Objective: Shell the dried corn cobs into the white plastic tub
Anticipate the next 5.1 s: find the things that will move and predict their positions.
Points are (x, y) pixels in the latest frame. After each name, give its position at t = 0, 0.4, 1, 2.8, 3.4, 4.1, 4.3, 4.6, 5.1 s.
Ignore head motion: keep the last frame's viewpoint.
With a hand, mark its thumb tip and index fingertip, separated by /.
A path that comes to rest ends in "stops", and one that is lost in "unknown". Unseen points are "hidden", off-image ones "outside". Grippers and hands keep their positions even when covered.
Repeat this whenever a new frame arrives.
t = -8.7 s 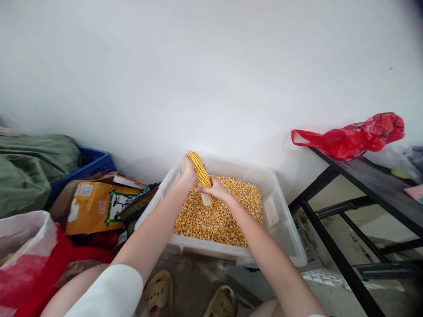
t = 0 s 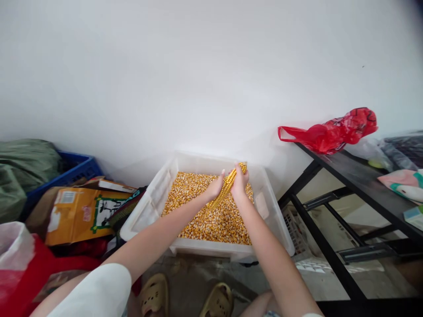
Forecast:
dried corn cob: (228, 184) (224, 180) (230, 173) (222, 178) (227, 178) (234, 174) stops
right hand: (239, 165)/(238, 168) (228, 160)/(228, 164) (242, 159)/(240, 163) (246, 160)/(242, 164) (251, 161)/(246, 165) (252, 162)/(249, 165) (252, 162)/(250, 165) (250, 162)/(249, 165) (248, 163)/(246, 165)

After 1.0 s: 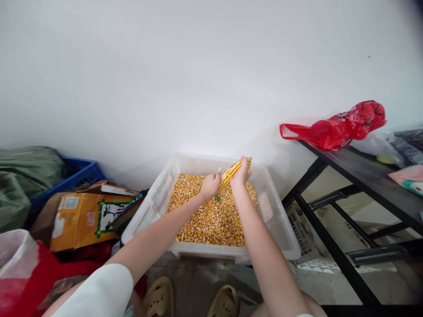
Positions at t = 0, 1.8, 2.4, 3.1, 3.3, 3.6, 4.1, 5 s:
dried corn cob: (232, 173) (224, 180) (229, 179) (236, 175) (236, 174) (236, 175) (234, 176) (205, 178)
left hand: (221, 171)/(220, 185) (202, 163)/(213, 180) (209, 164)/(214, 182) (223, 171)/(219, 182) (224, 171)/(220, 182) (223, 171)/(220, 183) (220, 172)/(219, 183) (198, 165)/(207, 168)
right hand: (244, 159)/(241, 163) (248, 160)/(244, 165) (253, 161)/(248, 166) (254, 162)/(251, 165) (254, 162)/(252, 165) (252, 162)/(251, 165) (250, 163)/(248, 165) (211, 170)/(213, 165)

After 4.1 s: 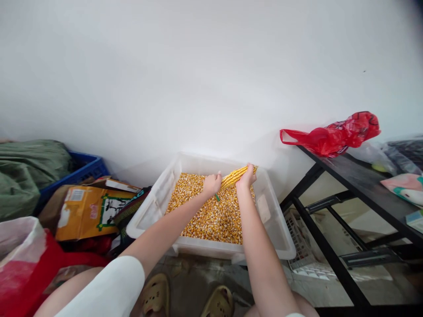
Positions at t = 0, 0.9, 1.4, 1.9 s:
dried corn cob: (235, 177) (207, 178) (201, 178) (199, 174)
left hand: (221, 173)/(220, 183) (201, 164)/(209, 167) (193, 163)/(202, 162) (190, 163)/(199, 162)
right hand: (250, 165)/(248, 167) (213, 170)/(215, 166) (202, 194)/(201, 175) (199, 187)/(205, 181)

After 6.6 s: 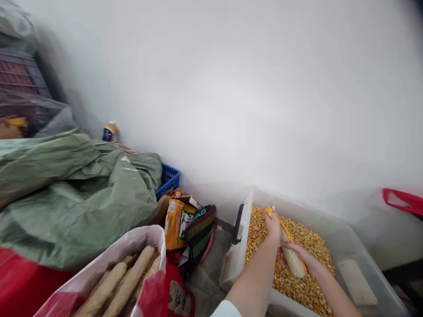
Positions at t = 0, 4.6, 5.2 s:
dried corn cob: (286, 243) (303, 240) (307, 243)
left hand: (273, 209)/(274, 212) (312, 211)/(309, 217) (319, 216)/(315, 214)
right hand: (284, 245)/(281, 248) (336, 239)/(326, 224) (302, 250)/(293, 237)

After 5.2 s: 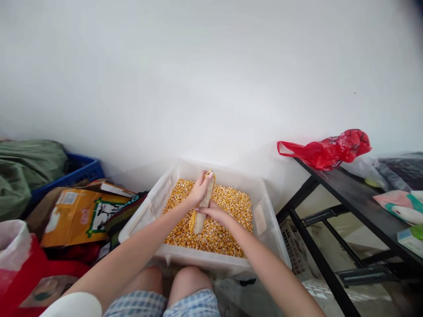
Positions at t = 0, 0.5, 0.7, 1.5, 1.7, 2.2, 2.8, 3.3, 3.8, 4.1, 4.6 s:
dried corn cob: (203, 203) (205, 204) (206, 205) (209, 201) (209, 201) (211, 201) (211, 199) (215, 201) stops
right hand: (197, 210)/(198, 202) (199, 212)/(201, 204) (201, 211)/(201, 204) (204, 210)/(206, 201) (204, 211)/(206, 205) (205, 211)/(208, 202) (206, 209)/(210, 199) (210, 210)/(213, 204) (211, 210)/(213, 203) stops

